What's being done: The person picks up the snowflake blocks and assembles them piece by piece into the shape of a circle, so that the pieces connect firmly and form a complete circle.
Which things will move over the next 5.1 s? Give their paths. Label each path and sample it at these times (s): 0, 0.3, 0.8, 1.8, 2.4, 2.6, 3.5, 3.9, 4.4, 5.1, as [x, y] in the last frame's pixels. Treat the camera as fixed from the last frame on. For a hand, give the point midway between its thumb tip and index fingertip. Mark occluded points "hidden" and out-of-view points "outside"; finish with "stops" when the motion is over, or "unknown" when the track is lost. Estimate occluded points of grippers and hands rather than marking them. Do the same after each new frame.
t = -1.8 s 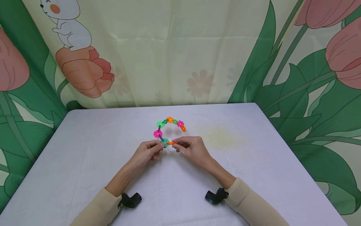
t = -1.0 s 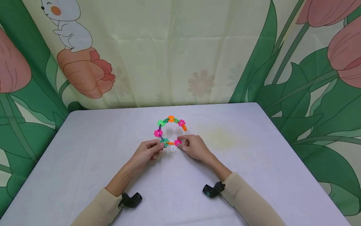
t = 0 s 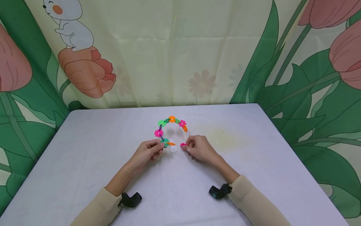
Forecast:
orange snowflake block: [171, 144] [172, 144] [172, 144] [172, 145] [172, 146] [172, 146] [172, 146] [171, 146] [167, 142] [164, 141]
pink snowflake block: [183, 145] [183, 144] [180, 144] [179, 147] [179, 147] [179, 148] [178, 148] [177, 149] [174, 146] [170, 144]
right hand: [186, 150] [185, 149] [183, 149] [182, 153] [182, 154] [182, 154] [181, 154] [181, 156] [176, 155] [176, 150]

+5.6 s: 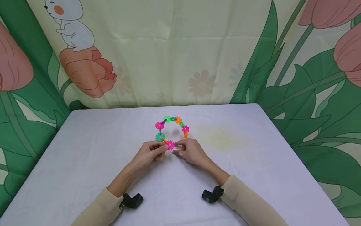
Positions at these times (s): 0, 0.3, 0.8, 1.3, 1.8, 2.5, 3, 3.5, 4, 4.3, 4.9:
right hand: [174, 149] [176, 151] [180, 155] [181, 149] [180, 149] [180, 149] [181, 149] [181, 150] [180, 150] [180, 151] [178, 146]

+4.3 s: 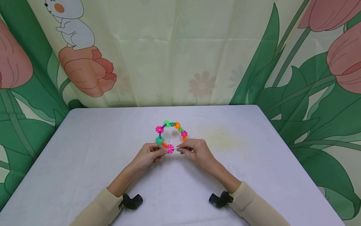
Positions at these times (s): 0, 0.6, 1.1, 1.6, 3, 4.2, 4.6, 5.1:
white snowflake block: [175, 148] [174, 144] [173, 141] [173, 141] [175, 144] stops
white snowflake block: [170, 142] hidden hidden hidden [182, 144] stops
right hand: [179, 151] [178, 147] [171, 143] [171, 143] [186, 147] stops

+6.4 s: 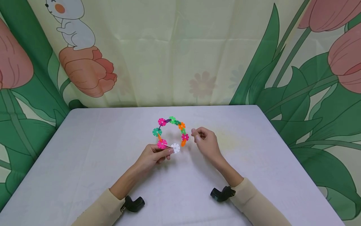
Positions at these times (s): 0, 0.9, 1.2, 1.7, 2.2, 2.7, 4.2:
ring of colorful snowflake blocks: [171, 134] [171, 134] [170, 134] [171, 133] [170, 132] [170, 131] [176, 145]
orange snowflake block: [160, 137] [160, 138] [159, 137] [158, 137] [157, 135] [157, 135] [165, 146]
pink snowflake block: [162, 144] [162, 144] [162, 143] [161, 143] [160, 142] [159, 141] [167, 152]
white snowflake block: [169, 147] [169, 147] [168, 146] [168, 145] [166, 145] [166, 144] [172, 154]
white snowflake block: [175, 148] [176, 148] [175, 148] [174, 147] [173, 146] [172, 145] [177, 155]
left hand: [174, 153] [174, 152] [174, 153] [173, 152] [172, 150] [172, 149] [165, 153]
right hand: [192, 135] [186, 139] [186, 140] [185, 140] [184, 140] [184, 142] [192, 155]

